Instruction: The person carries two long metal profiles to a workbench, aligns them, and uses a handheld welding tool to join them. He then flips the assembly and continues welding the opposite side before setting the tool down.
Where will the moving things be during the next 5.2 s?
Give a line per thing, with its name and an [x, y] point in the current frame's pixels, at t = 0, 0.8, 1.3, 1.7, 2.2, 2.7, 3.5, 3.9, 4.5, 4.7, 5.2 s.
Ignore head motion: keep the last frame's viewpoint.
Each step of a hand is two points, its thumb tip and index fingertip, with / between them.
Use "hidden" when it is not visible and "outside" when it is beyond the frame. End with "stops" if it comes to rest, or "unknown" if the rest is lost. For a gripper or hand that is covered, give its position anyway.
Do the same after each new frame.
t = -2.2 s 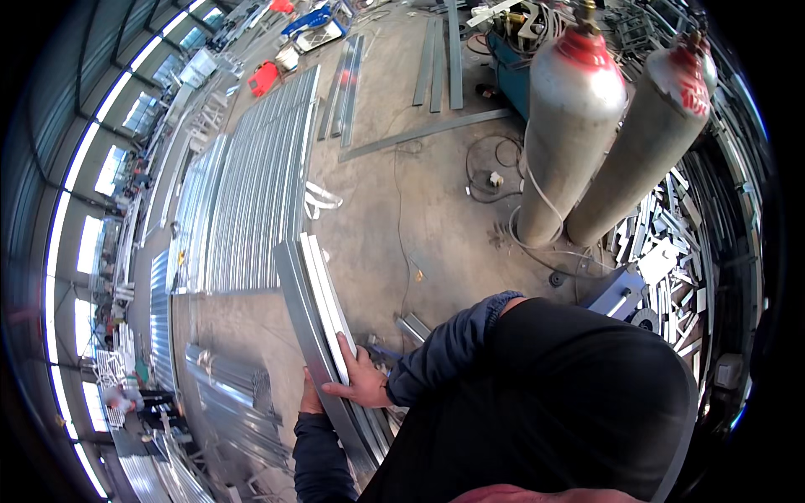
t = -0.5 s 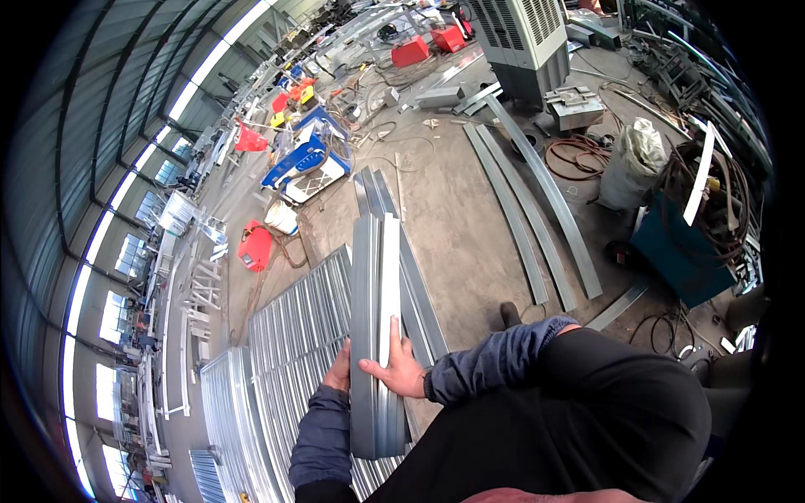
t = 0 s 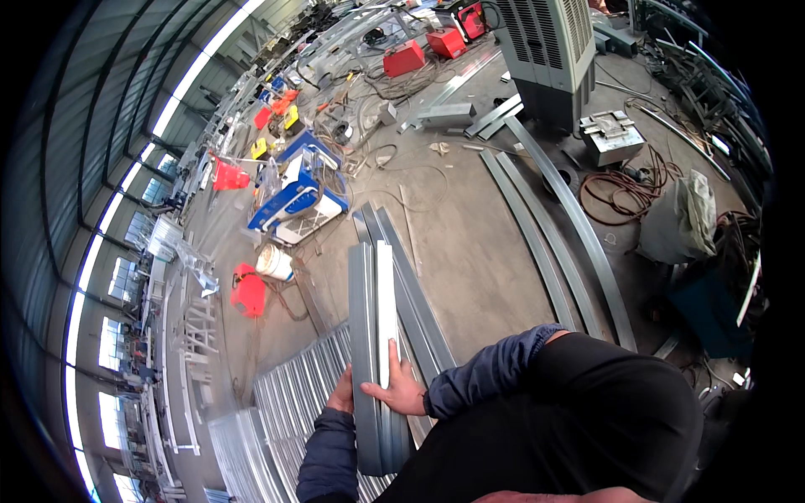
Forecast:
bundle of galvanized metal profiles: [375, 352] [332, 170] [323, 132] [317, 101] [307, 89] [308, 77] [312, 64] [311, 57] [312, 54] [311, 52] [311, 45]
left hand: [346, 363]/[373, 359] [314, 175]/[334, 187] [310, 136]/[324, 145] [306, 103]/[318, 112] [298, 91]/[307, 98] [300, 78]/[308, 83] [306, 65]/[313, 69] [306, 58]/[312, 62] [307, 55]/[313, 59] [307, 52]/[312, 56] [308, 44]/[313, 47]
right hand: [363, 388]/[398, 342] [316, 174]/[345, 160] [312, 132]/[333, 125] [307, 101]/[325, 96] [300, 87]/[313, 84] [301, 75]/[313, 73] [306, 63]/[316, 61] [305, 56]/[315, 55] [307, 53]/[316, 51] [307, 52]/[315, 49] [309, 45]/[316, 43]

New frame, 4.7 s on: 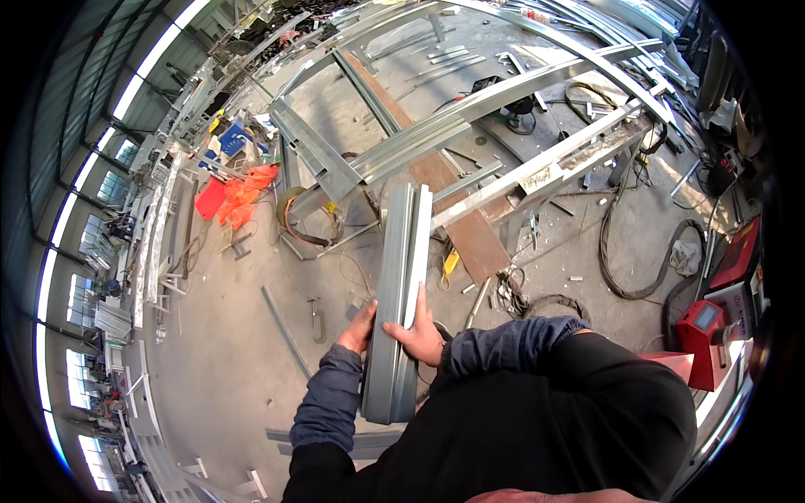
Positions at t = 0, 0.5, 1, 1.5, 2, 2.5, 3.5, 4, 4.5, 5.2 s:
bundle of galvanized metal profiles: [399, 302] [383, 192] [394, 148] [387, 135] [383, 129] stops
single galvanized metal profile: hidden hidden hidden hidden hidden hidden hidden hidden [372, 122] [352, 127]
left hand: [373, 299]/[394, 299] [360, 180]/[380, 186] [381, 137]/[396, 147] [375, 121]/[385, 135] [372, 110]/[378, 123] [369, 115]/[370, 126] [373, 119]/[373, 121] [373, 123]/[373, 127] [376, 128]/[375, 131] [355, 143]/[356, 139]
right hand: [386, 328]/[428, 284] [367, 200]/[402, 174] [388, 146]/[408, 130] [382, 123]/[396, 111] [382, 120]/[400, 117] [379, 128]/[403, 111] [375, 120]/[399, 109] [380, 126]/[401, 115] [392, 125]/[408, 121] [386, 127]/[405, 121]

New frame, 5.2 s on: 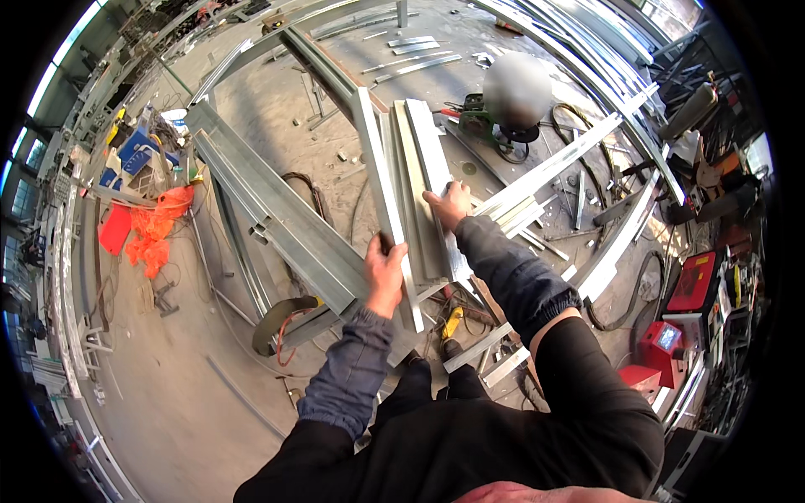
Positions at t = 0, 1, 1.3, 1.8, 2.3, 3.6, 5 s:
bundle of galvanized metal profiles: [425, 191] [424, 191] [428, 206] [414, 200] [414, 200] [427, 192] [393, 201]
single galvanized metal profile: [387, 207] [284, 333] [289, 427] [305, 469] [219, 408] [403, 202] [281, 225]
left hand: [402, 246]/[395, 231] [320, 413]/[298, 391] [332, 464]/[316, 461] [349, 489]/[343, 491] [243, 437]/[239, 439] [408, 219]/[410, 210] [268, 273]/[283, 251]
right hand: [427, 196]/[451, 186] [457, 203]/[471, 199] [470, 213]/[482, 200] [420, 313]/[419, 313] [429, 328]/[432, 327] [439, 248]/[469, 227] [391, 264]/[421, 247]

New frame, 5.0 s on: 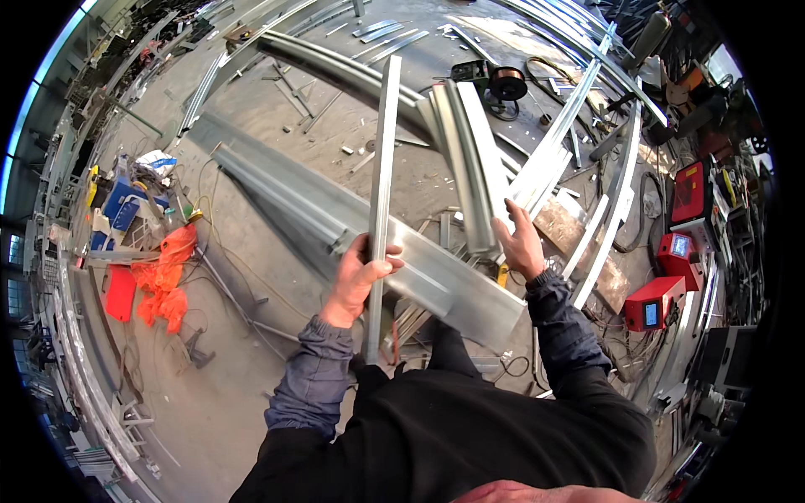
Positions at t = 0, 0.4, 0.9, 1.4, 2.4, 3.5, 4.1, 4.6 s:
single galvanized metal profile: [381, 207] [235, 302] [189, 284] [282, 108] [269, 166] [268, 172] [287, 193] [294, 192]
left hand: [386, 264]/[384, 238] [241, 387]/[219, 362] [221, 408]/[205, 391] [206, 326]/[198, 312] [259, 208]/[276, 163] [265, 183]/[275, 160] [259, 196]/[270, 163] [256, 195]/[269, 158]
right hand: [493, 221]/[509, 200] [222, 382]/[220, 355] [182, 288]/[187, 267] [307, 161]/[330, 157] [280, 180]/[289, 176] [263, 195]/[284, 163] [291, 221]/[310, 189] [284, 216]/[305, 190]

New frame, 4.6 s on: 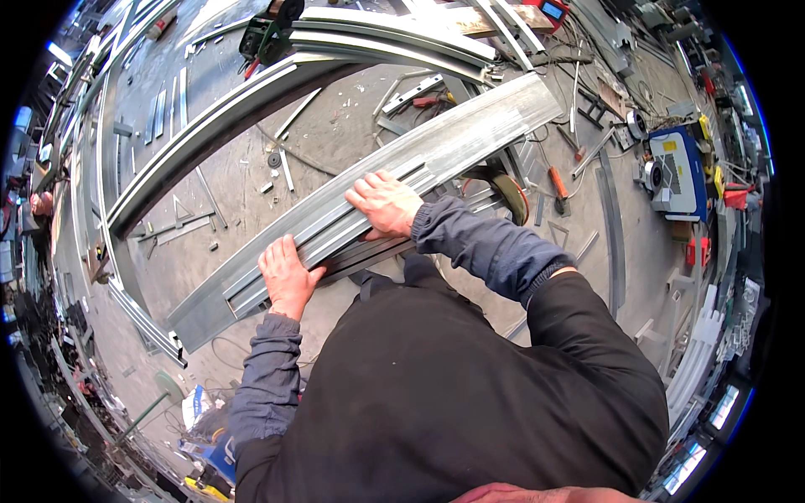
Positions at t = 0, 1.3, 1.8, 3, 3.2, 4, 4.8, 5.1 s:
single galvanized metal profile: [346, 216] [355, 205] [351, 203] [351, 200] [351, 199] [352, 201] [323, 228] [318, 232]
handheld welding gun with sleeved cable: [506, 195] [496, 211] [494, 205] [469, 226] [457, 220] [455, 209] [665, 266] [351, 104]
left hand: [321, 269]/[288, 235] [336, 258]/[307, 224] [333, 258]/[307, 224] [341, 244]/[309, 212] [339, 245]/[308, 212] [340, 245]/[310, 214] [356, 240]/[325, 209] [360, 240]/[327, 209]
right hand: [370, 235]/[356, 199] [486, 193]/[500, 177] [499, 189]/[489, 189] [407, 332]/[421, 301] [397, 344]/[405, 310] [423, 240]/[414, 239] [644, 304]/[612, 209] [443, 150]/[365, 125]

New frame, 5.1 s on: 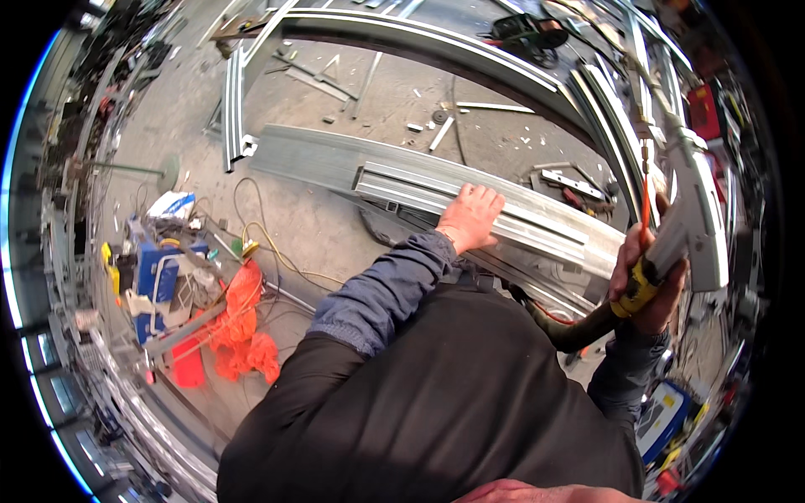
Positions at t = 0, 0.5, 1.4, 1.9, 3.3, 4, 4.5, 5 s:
handheld welding gun with sleeved cable: [686, 214] [441, 223] [406, 231] [407, 227] [412, 226] [416, 228] [420, 231] [425, 230]
left hand: [494, 240]/[500, 198] [502, 222]/[499, 201] [500, 247]/[498, 205] [498, 223]/[497, 206] [496, 224]/[495, 206] [496, 226]/[495, 204] [498, 237]/[495, 203] [499, 242]/[495, 204]
right hand: [684, 265]/[645, 208] [473, 252]/[462, 213] [436, 258]/[437, 229] [436, 252]/[435, 229] [441, 253]/[436, 229] [446, 254]/[439, 227] [450, 259]/[442, 228] [457, 261]/[446, 229]

